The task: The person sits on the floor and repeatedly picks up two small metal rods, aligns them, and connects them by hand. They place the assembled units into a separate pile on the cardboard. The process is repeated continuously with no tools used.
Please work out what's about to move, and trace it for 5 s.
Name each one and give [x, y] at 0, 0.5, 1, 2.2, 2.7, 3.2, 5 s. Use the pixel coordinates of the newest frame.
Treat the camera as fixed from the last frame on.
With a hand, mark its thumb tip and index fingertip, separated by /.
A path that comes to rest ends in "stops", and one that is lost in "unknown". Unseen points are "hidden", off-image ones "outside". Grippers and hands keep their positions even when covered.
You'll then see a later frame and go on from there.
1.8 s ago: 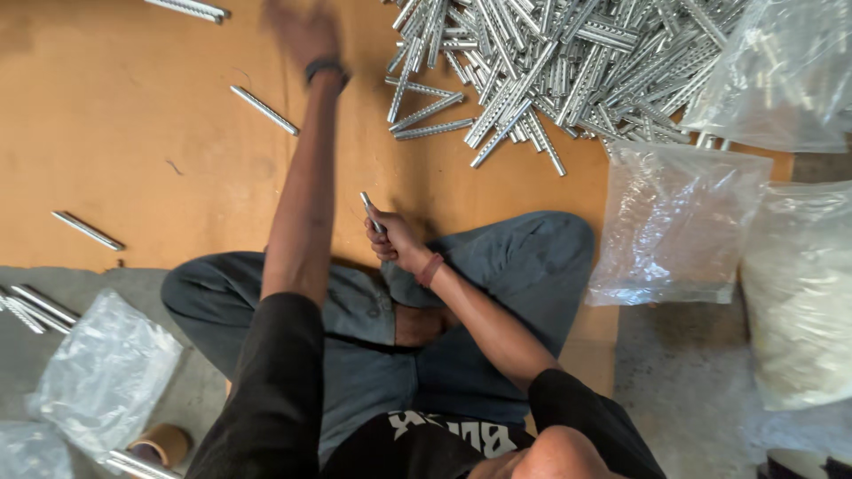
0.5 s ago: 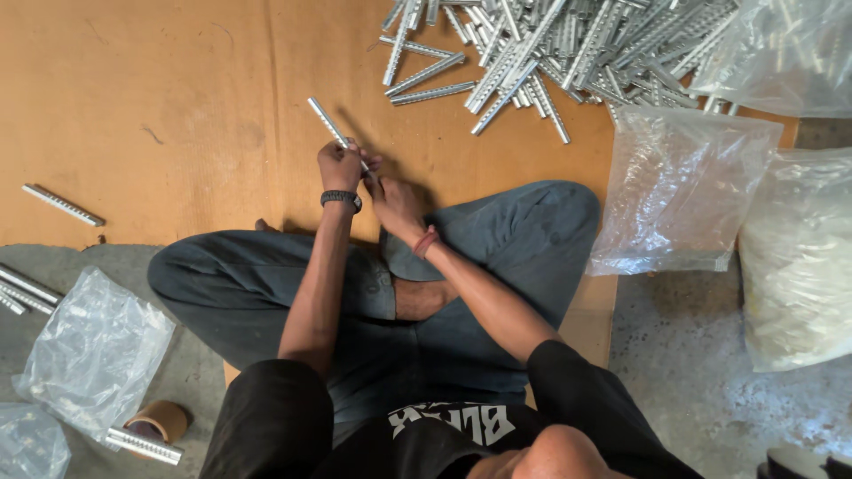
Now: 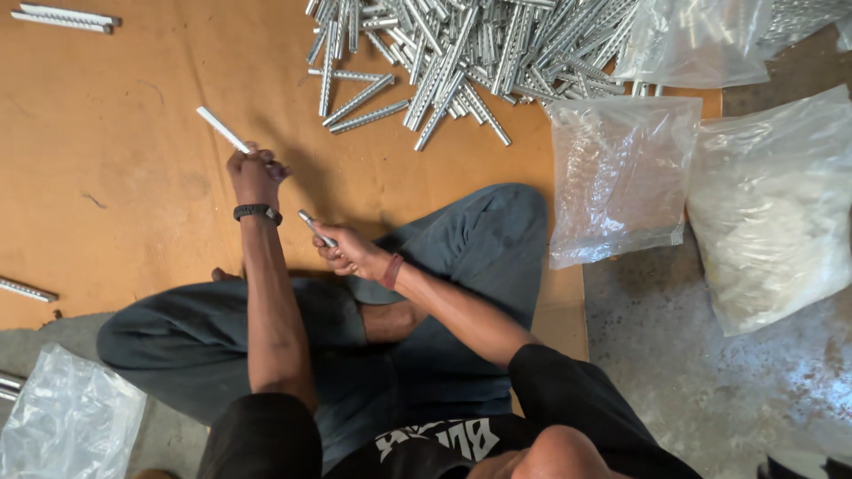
perforated metal rod: [233, 138] outside hidden hidden hidden hidden hidden
perforated metal rod: hidden hidden [90, 43] [250, 177] [231, 150] hidden hidden
left hand: [266, 148]/[268, 145] outside [150, 53]/[129, 35] [270, 173]/[269, 176] [256, 145]/[266, 163] [194, 25]/[125, 12] [48, 141]/[19, 147]

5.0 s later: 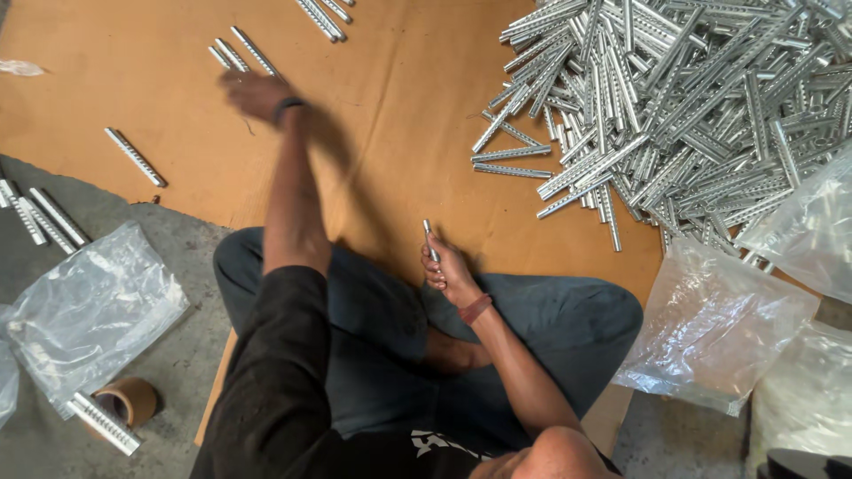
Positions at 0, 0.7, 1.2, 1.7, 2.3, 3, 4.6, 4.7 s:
short metal pin: [430, 239] [431, 217] [429, 238] [433, 233] [426, 231] [425, 233] [431, 225] [429, 227]
perforated metal rod: [224, 63] [398, 170] [394, 144] hidden hidden hidden hidden hidden
perforated metal rod: [236, 59] [254, 67] [254, 67] [254, 67] [337, 137] [402, 183] hidden hidden
perforated metal rod: [254, 52] [263, 59] [263, 59] [263, 59] [263, 59] [263, 59] [386, 159] [397, 175]
left hand: [253, 67]/[229, 60] [413, 188]/[410, 184] [422, 171]/[421, 178] [327, 26]/[316, 28] [338, 151]/[328, 144] [402, 180]/[403, 183] [396, 164]/[392, 160] [404, 178]/[399, 174]

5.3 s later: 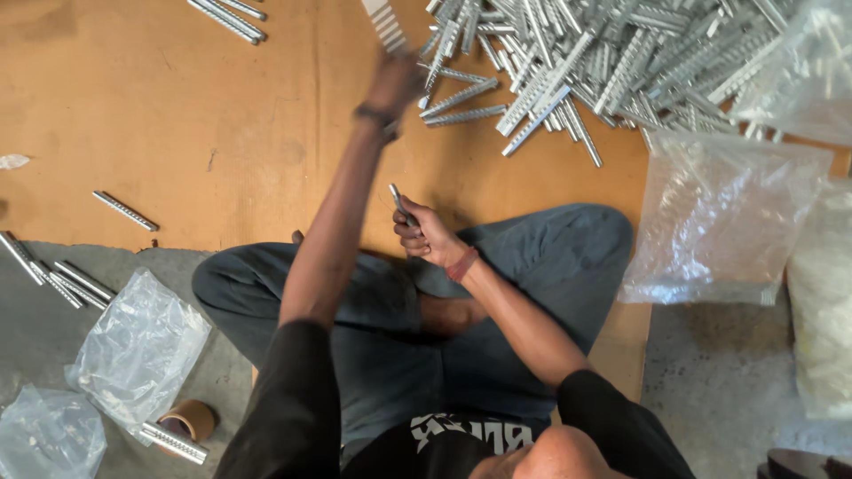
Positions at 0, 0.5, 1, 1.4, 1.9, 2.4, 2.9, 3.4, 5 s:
perforated metal rod: hidden hidden hidden outside [292, 135] [326, 155] [403, 58] stops
perforated metal rod: hidden hidden hidden hidden hidden [284, 184] [370, 147] hidden hidden
perforated metal rod: hidden hidden hidden hidden [280, 157] [281, 189] stops
perforated metal rod: hidden hidden hidden hidden [278, 161] [280, 186] stops
perforated metal rod: hidden hidden [211, 17] [207, 22] [275, 188] [259, 211] stops
left hand: [418, 52]/[417, 52] outside outside outside [329, 155]/[292, 129] [328, 149]/[331, 144] [376, 150]/[378, 146] [400, 34]/[373, 25] [409, 33]/[391, 16]
right hand: [404, 199]/[408, 225] [405, 207]/[406, 230] [409, 206]/[407, 228] [412, 210]/[412, 231] [409, 198]/[409, 220] [384, 212]/[403, 229] [401, 204]/[407, 223] [408, 203]/[417, 224] [409, 200]/[418, 222]

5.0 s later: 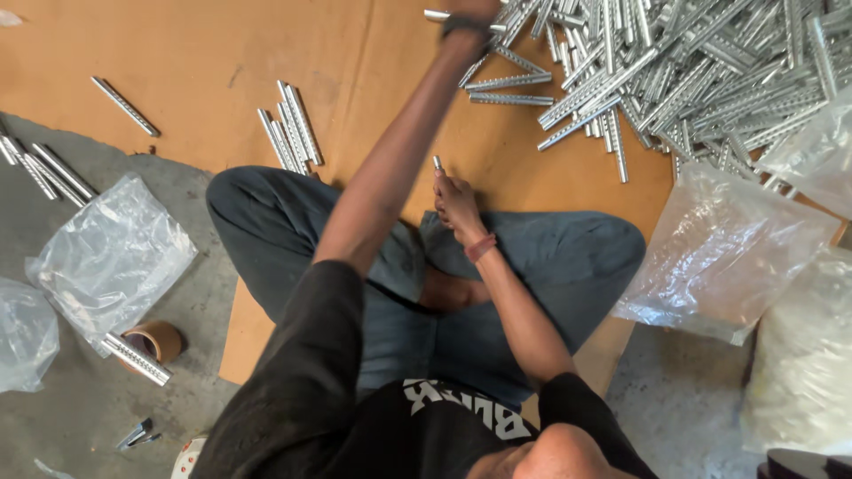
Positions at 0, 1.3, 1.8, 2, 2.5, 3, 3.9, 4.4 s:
short metal pin: [439, 169] [433, 185] [448, 183] [448, 191] [431, 173] [427, 163] stops
perforated metal rod: [305, 125] [409, 115] [460, 11] hidden hidden hidden hidden hidden
perforated metal rod: [294, 120] [294, 120] [294, 120] [294, 120] [310, 102] [405, 110] hidden hidden
left hand: outside [406, 97]/[403, 100] [460, 24]/[459, 25] unknown
right hand: [437, 170]/[439, 194] [436, 170]/[434, 192] [463, 170]/[457, 195] [454, 170]/[447, 193] [433, 165]/[430, 190] [432, 172]/[434, 197] stops

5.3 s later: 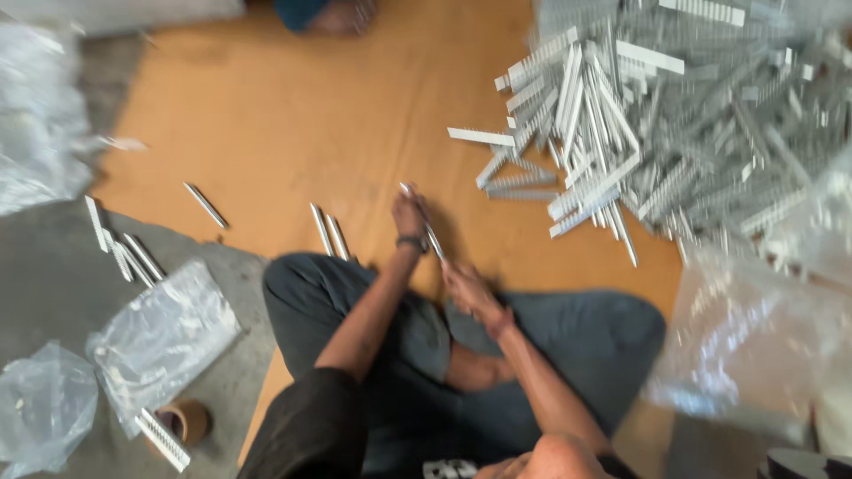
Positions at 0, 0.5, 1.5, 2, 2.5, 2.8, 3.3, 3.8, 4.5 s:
short metal pin: [443, 261] [442, 259] [441, 256] [433, 251] [446, 260] [445, 254] [453, 276] [449, 268] [443, 257]
perforated metal rod: [338, 237] [338, 237] [335, 226] [397, 216] [428, 219] [411, 212] [439, 232] hidden hidden
perforated metal rod: [322, 229] [322, 229] [322, 229] [322, 229] [322, 229] [322, 229] [322, 229] [322, 229] [335, 212]
left hand: [404, 189]/[419, 187] [389, 179]/[396, 189] [341, 208]/[326, 210] [372, 173]/[376, 172] [414, 188]/[417, 182] [387, 182]/[388, 176] [415, 188]/[427, 188] [531, 69]/[506, 56] [333, 200]/[314, 204]

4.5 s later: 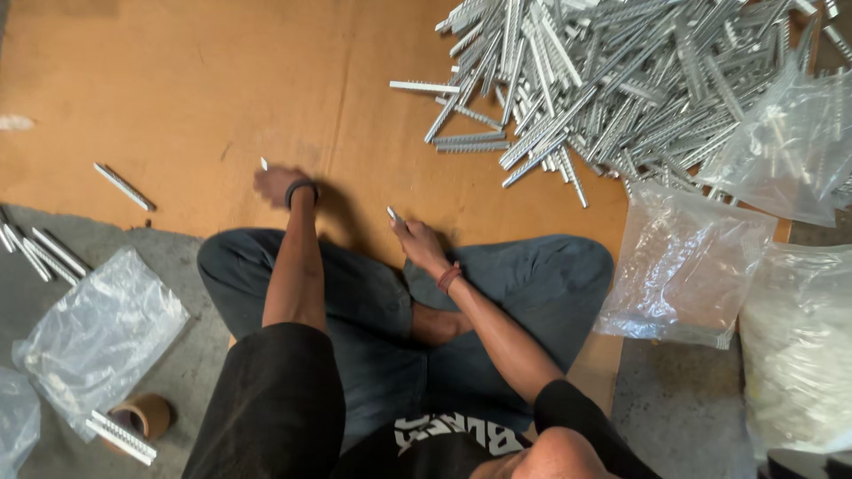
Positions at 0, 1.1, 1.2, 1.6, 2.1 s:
short metal pin: [395, 217] [408, 231] [398, 219] stops
perforated metal rod: [272, 180] [375, 171] [353, 165] hidden hidden
left hand: [270, 166]/[249, 172] [364, 150]/[371, 151] [352, 146]/[353, 148] [483, 31]/[471, 45] [245, 230]/[235, 240]
right hand: [392, 222]/[407, 243] [407, 213]/[405, 241] [397, 221]/[407, 243] stops

